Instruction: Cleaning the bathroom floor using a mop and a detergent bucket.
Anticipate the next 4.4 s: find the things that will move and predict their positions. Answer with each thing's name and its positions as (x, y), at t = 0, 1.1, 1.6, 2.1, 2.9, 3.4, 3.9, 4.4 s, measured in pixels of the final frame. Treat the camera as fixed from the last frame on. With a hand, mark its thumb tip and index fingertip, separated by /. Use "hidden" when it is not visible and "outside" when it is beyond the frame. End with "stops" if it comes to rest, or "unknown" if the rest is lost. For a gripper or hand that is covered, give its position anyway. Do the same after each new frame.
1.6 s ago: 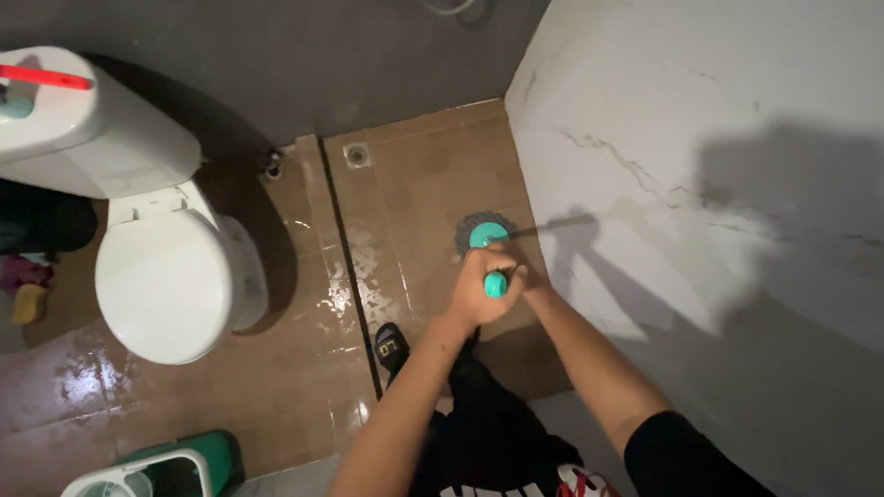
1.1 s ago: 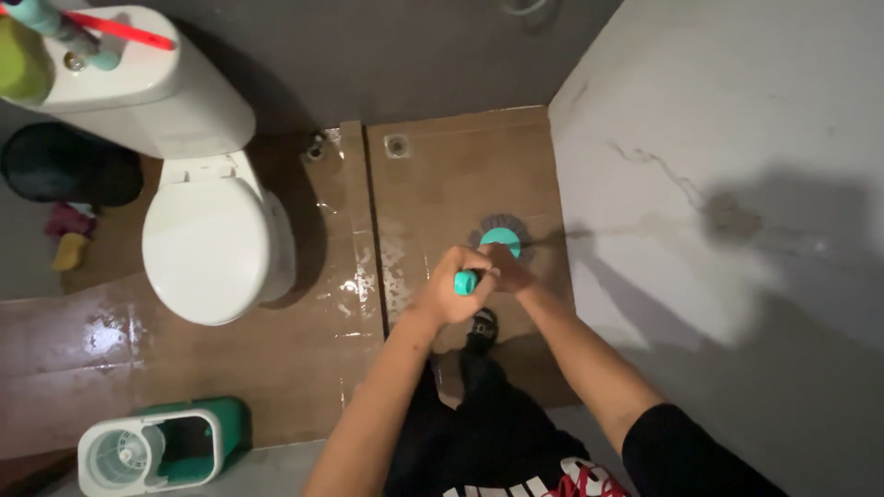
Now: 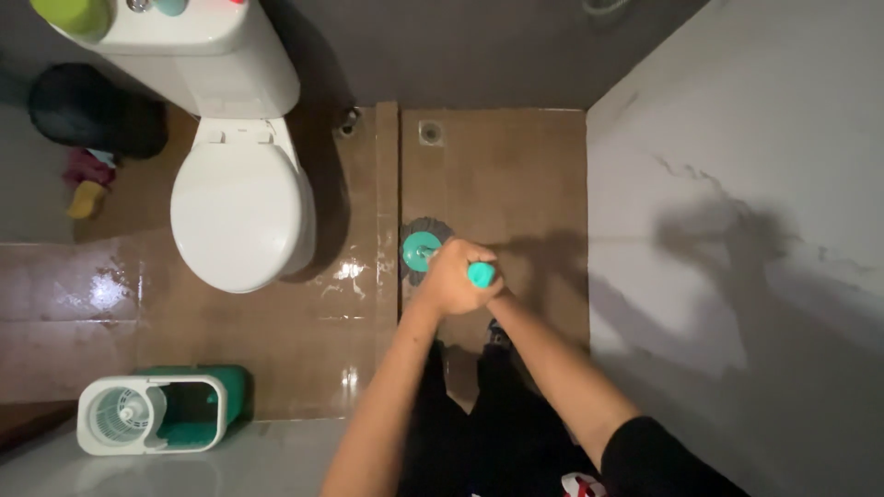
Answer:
teal spin mop with gray head: (427, 253) (545, 261) (543, 254) (470, 246) (515, 249) (545, 249) (529, 254) (452, 269)
left hand: (496, 277)/(481, 272) (646, 308)/(629, 303) (591, 281)/(578, 285) (540, 259)/(524, 261) (587, 269)/(561, 268) (574, 276)/(550, 279) (551, 274)/(538, 276) (565, 301)/(557, 296)
right hand: (456, 256)/(448, 255) (555, 271)/(551, 267) (518, 269)/(511, 261) (475, 260)/(471, 250) (496, 252)/(494, 243) (513, 273)/(514, 264) (491, 270)/(489, 261) (461, 281)/(466, 284)

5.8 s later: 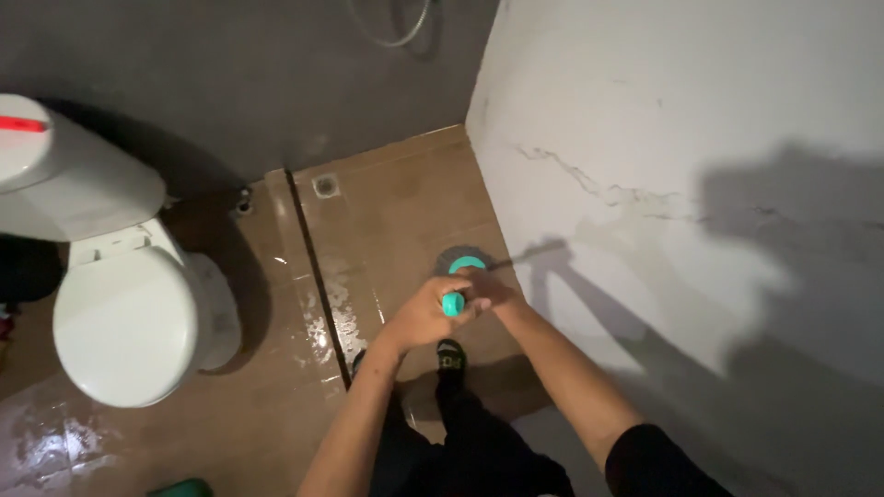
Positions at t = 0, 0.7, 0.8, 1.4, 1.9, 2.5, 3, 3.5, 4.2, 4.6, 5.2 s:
teal spin mop with gray head: (466, 269) (499, 266) (498, 265) (449, 287) (318, 340) (284, 350) (296, 364) (392, 342) (492, 292) (497, 286) (463, 298)
left hand: (485, 308)/(463, 309) (512, 306)/(492, 312) (519, 314)/(499, 318) (452, 334)/(445, 331) (373, 369)/(370, 369) (331, 379)/(302, 385) (387, 379)/(379, 376) (507, 350)/(505, 344) (567, 318)/(556, 311) (536, 330)/(523, 327) (477, 338)/(471, 340)
right hand: (452, 301)/(450, 292) (488, 307)/(487, 295) (493, 312)/(487, 299) (445, 327)/(434, 318) (372, 332)/(355, 333) (346, 339)/(328, 344) (362, 346)/(341, 348) (481, 331)/(434, 328) (510, 298)/(510, 300) (501, 312)/(496, 308) (471, 331)/(462, 321)

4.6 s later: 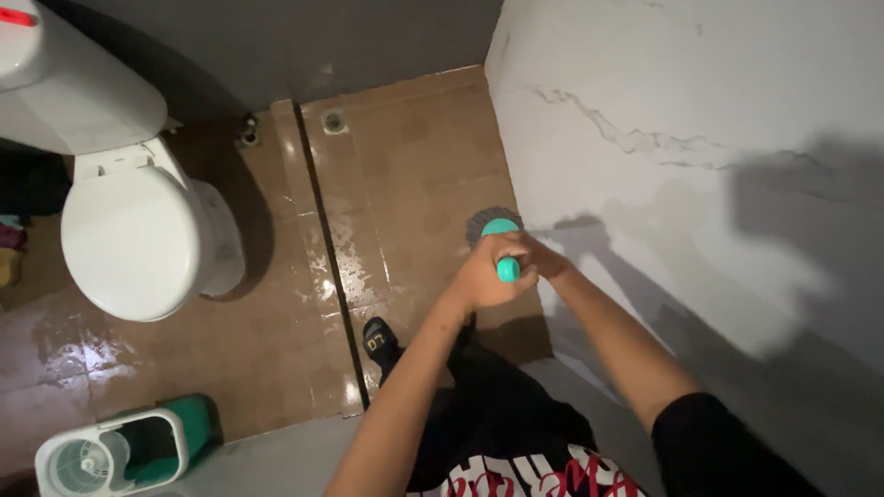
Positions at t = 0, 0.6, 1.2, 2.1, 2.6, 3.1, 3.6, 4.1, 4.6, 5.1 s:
teal spin mop with gray head: (500, 232) (464, 241) (329, 289) (381, 279) (484, 260) (490, 255) (434, 266) (346, 298) (397, 270) (478, 255)
left hand: (535, 275)/(522, 271) (473, 278)/(468, 280) (384, 296)/(385, 280) (461, 312)/(455, 306) (504, 306)/(478, 309) (492, 278)/(485, 281) (416, 283)/(411, 282) (415, 317)/(412, 306) (459, 308)/(460, 300) (509, 304)/(495, 301)
right hand: (502, 261)/(497, 257) (470, 278)/(462, 268) (381, 274)/(366, 275) (442, 265)/(433, 269) (479, 287)/(475, 279) (472, 279)/(470, 269) (411, 286)/(402, 275) (403, 291)/(377, 290) (458, 263)/(445, 261) (483, 276)/(476, 272)

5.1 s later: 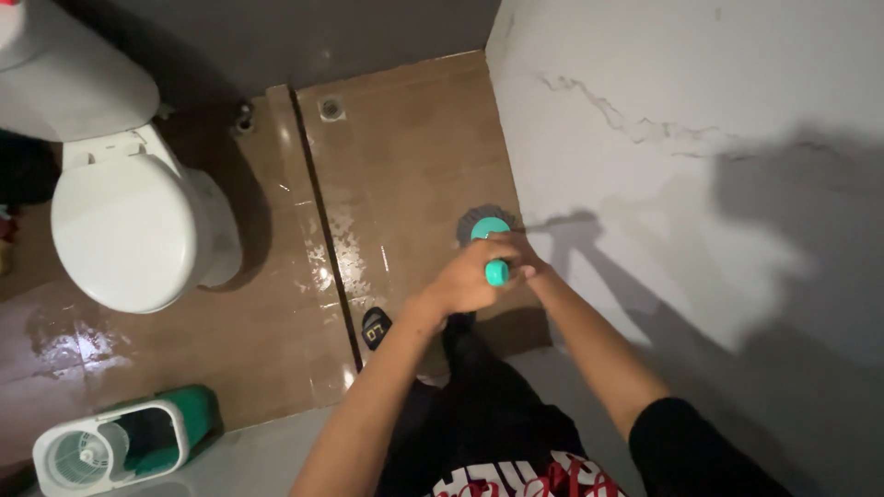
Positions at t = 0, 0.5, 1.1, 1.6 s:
teal spin mop with gray head: (490, 232) (500, 229) (506, 208) (502, 207)
left hand: (526, 276)/(511, 274) (560, 264)/(554, 262) (564, 232)/(552, 230) (512, 248)/(507, 233)
right hand: (493, 255)/(484, 251) (508, 245)/(499, 243) (523, 234)/(520, 238) (521, 238)/(516, 230)

